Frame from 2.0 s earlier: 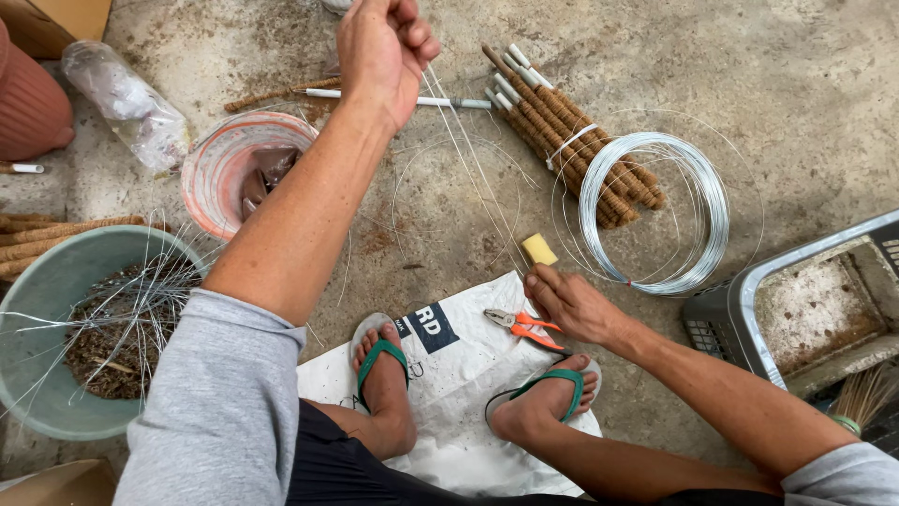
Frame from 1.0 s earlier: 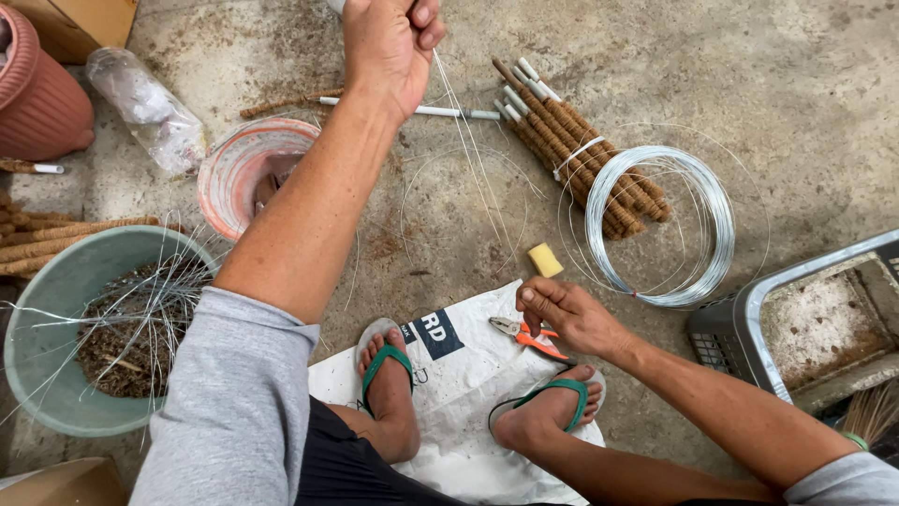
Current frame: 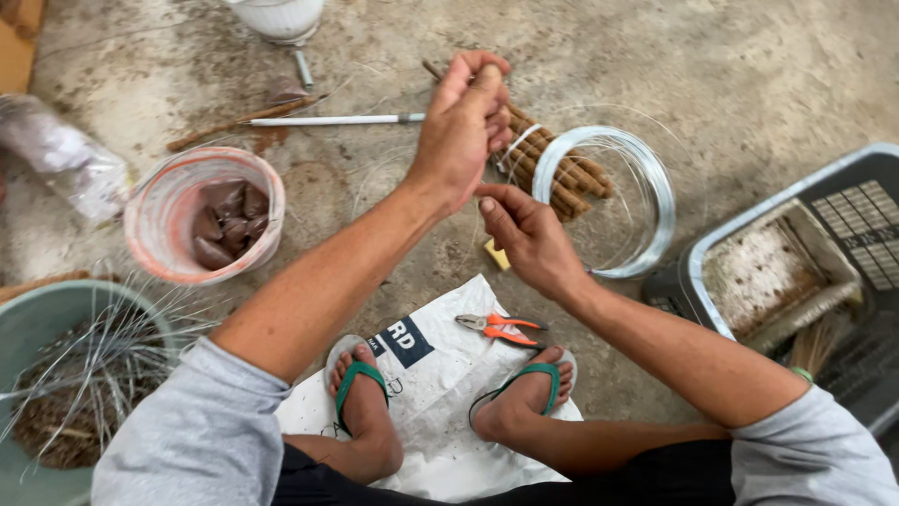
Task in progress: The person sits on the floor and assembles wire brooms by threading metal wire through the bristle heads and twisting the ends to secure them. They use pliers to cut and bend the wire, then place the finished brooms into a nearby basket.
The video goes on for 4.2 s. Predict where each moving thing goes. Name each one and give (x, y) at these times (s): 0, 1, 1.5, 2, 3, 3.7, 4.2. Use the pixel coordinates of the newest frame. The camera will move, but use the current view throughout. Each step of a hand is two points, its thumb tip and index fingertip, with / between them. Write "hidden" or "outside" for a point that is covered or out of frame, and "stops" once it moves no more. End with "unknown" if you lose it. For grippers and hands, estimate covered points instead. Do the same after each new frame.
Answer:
long thin silver wire strand: hidden hidden hidden (476, 248) (495, 231) (456, 116) (490, 79)
left hand: (493, 73)/(503, 74) (366, 59)/(357, 42) (440, 190)/(436, 182) (476, 277)/(469, 269) (492, 253)/(484, 250) (342, 196)/(340, 199) (353, 188)/(352, 192)
right hand: (482, 208)/(473, 191) (688, 238)/(670, 233) (738, 300)/(731, 298) (736, 280)/(770, 280) (516, 235)/(500, 203) (587, 155)/(587, 153) (648, 139)/(628, 149)

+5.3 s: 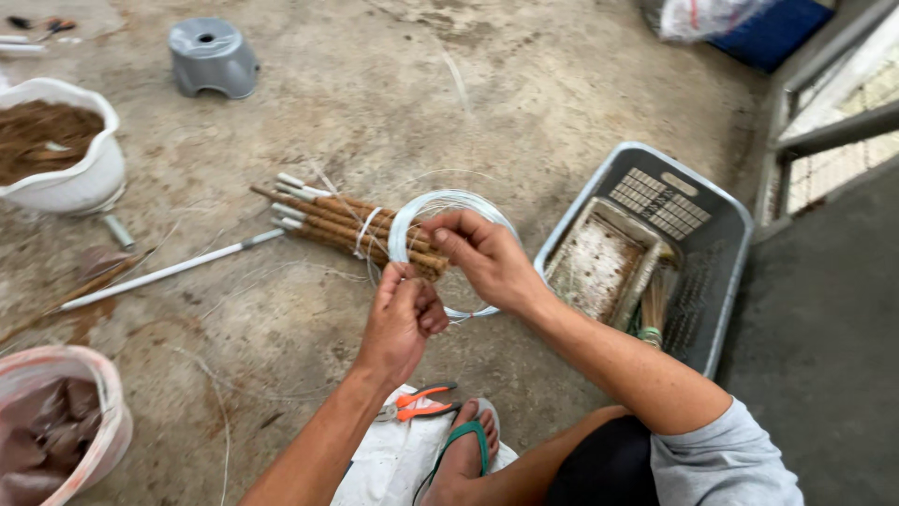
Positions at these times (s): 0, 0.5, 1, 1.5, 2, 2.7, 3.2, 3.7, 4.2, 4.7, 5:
long thin silver wire strand: (410, 246) (454, 169) (443, 249) (442, 259) (441, 195) (415, 175) (463, 271) (479, 264) (497, 267) (509, 274) (521, 270)
left hand: (423, 281)/(415, 282) (407, 281)/(405, 278) (423, 278)/(441, 271) (443, 286)/(460, 285) (447, 292)/(464, 292) (446, 290)/(462, 299) (447, 326)/(455, 335) (393, 351)/(402, 342) (417, 356)/(423, 355) (430, 363)/(438, 354) (430, 357)/(442, 346)
right hand: (440, 237)/(427, 229) (444, 240)/(425, 236) (469, 245)/(455, 229) (453, 261)/(443, 245) (452, 264)/(442, 248) (447, 271)/(438, 257) (485, 222)/(476, 222) (540, 198)/(546, 210) (585, 175)/(586, 185) (599, 167)/(597, 177) (626, 159)/(624, 160)

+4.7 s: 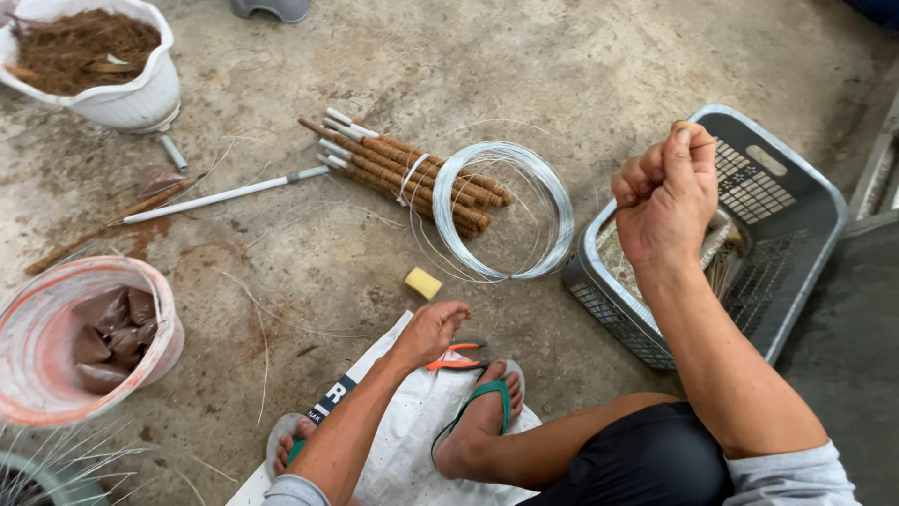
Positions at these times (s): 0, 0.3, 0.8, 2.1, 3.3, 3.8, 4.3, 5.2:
long thin silver wire strand: (555, 239) (569, 237) (558, 224) (439, 246) (437, 278) (697, 246) hidden hidden
thin curved silver wire piece: (278, 318) (278, 318) (278, 318) (278, 318) (278, 318) (278, 318) (280, 327) (426, 285)
left hand: (459, 318)/(468, 311) (459, 313)/(473, 304) (431, 314)/(434, 308) (341, 195)/(380, 221) (270, 194)/(294, 222) (308, 320)/(302, 322) (328, 325)/(320, 341) (461, 293)/(457, 296)
right hand: (684, 129)/(679, 141) (719, 122)/(716, 123) (739, 129)/(727, 128) (452, 263)/(440, 242) (511, 301)/(499, 301) (685, 267)/(681, 271) (649, 265)/(669, 268) (442, 210)/(467, 170)

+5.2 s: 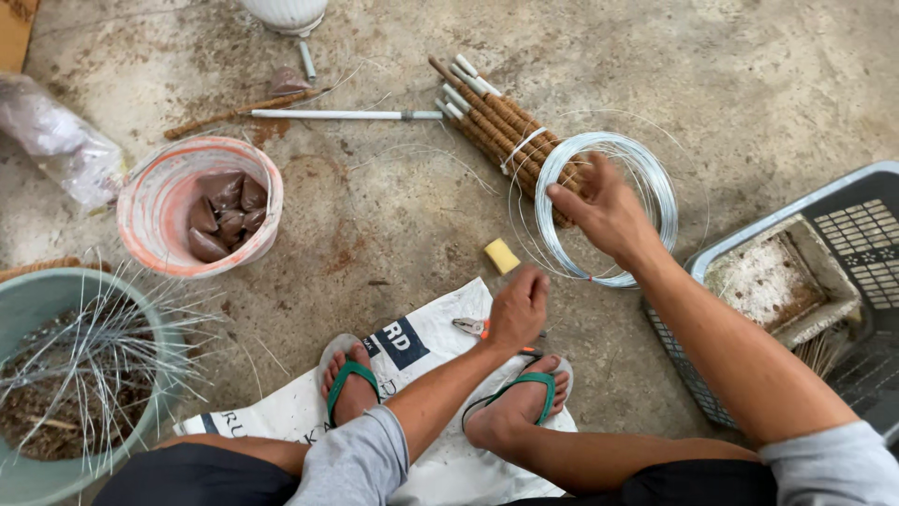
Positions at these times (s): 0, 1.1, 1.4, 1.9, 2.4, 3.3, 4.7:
thin curved silver wire piece: (527, 260) (455, 284) (495, 256) (450, 213) (409, 223) hidden outside
left hand: (545, 278)/(540, 279) (427, 267)/(420, 277) (493, 231)/(493, 233) (417, 141)/(430, 150) (321, 131)/(340, 131) (462, 209)/(463, 204) (10, 353)/outside
right hand: (559, 190)/(595, 156) (518, 313)/(519, 304) (517, 291)/(520, 250) (514, 243)/(502, 241) (507, 245)/(501, 242) (716, 283)/(708, 274) (674, 253)/(673, 241)

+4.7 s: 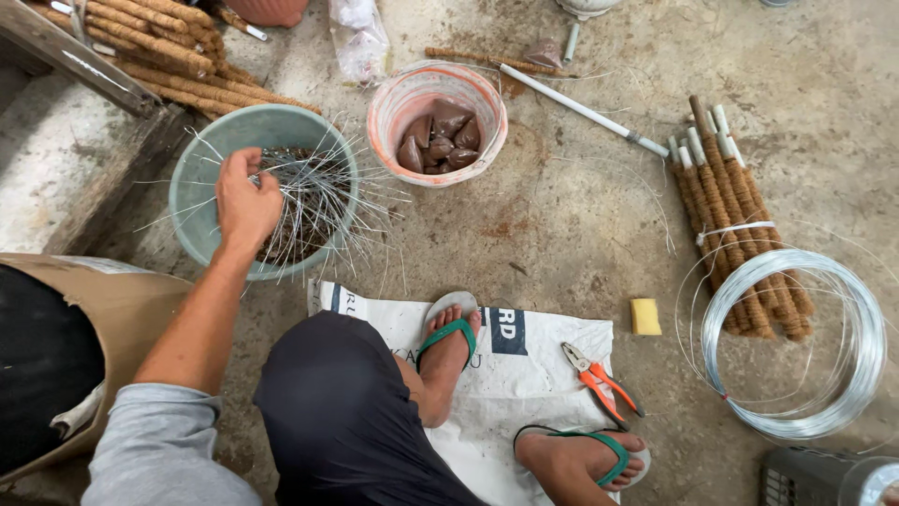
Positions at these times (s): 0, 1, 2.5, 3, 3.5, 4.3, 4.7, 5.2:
thin curved silver wire piece: (274, 169) (506, 220) (294, 167) (286, 144) (369, 151) (301, 146) (254, 169) (213, 157)
left hand: (266, 165)/(259, 147) (534, 253)/(560, 191) (294, 175)/(296, 168) (281, 153)/(281, 150) (348, 165)/(362, 151) (318, 144)/(325, 142) (261, 158)/(251, 135) (198, 114)/(201, 99)
right hand: (861, 441)/(867, 428) (622, 371)/(613, 363) (628, 383)/(624, 375) (631, 380)/(626, 373) (628, 379)/(625, 373) (633, 379)/(629, 374) (639, 384)/(632, 376) (638, 388)/(636, 382)

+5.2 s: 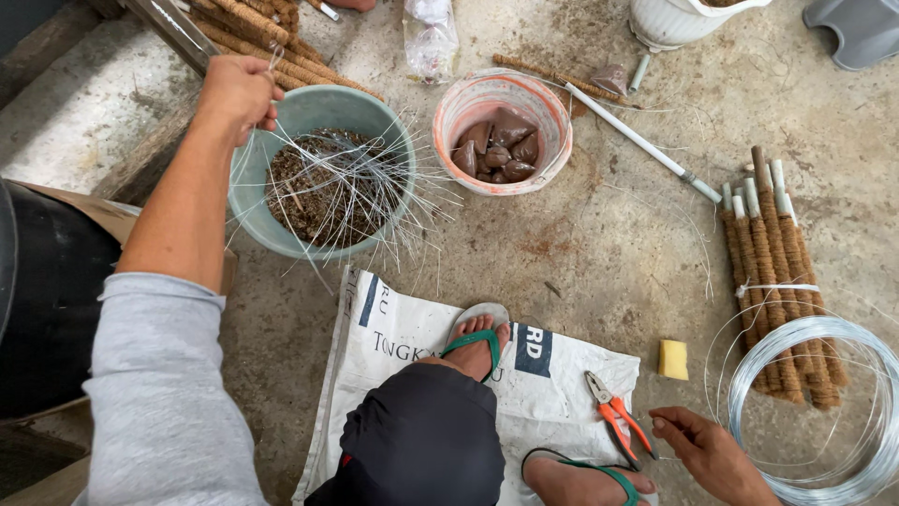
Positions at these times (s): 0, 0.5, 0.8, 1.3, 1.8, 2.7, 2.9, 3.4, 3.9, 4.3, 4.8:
thin curved silver wire piece: (274, 126) (296, 151) hidden hidden hidden hidden hidden hidden hidden hidden hidden
thin arched silver wire strand: hidden hidden hidden (689, 214) (684, 234) (888, 450) outside outside (860, 387) (879, 343) (860, 331)
left hand: (270, 82)/(273, 67) (291, 101)/(271, 74) (450, 101)/(446, 60) (598, 335)/(604, 329) (590, 331)/(591, 329) (798, 416)/(808, 413) (819, 425)/(822, 428) (839, 445)/(839, 451) outside outside outside
right hand: (657, 427)/(653, 420) (663, 432)/(658, 423) (664, 417)/(663, 408) (687, 291)/(685, 283) (690, 296)/(684, 287) (889, 481)/outside outside outside (772, 413)/(755, 377) (812, 419)/(767, 388) (775, 420)/(750, 397)

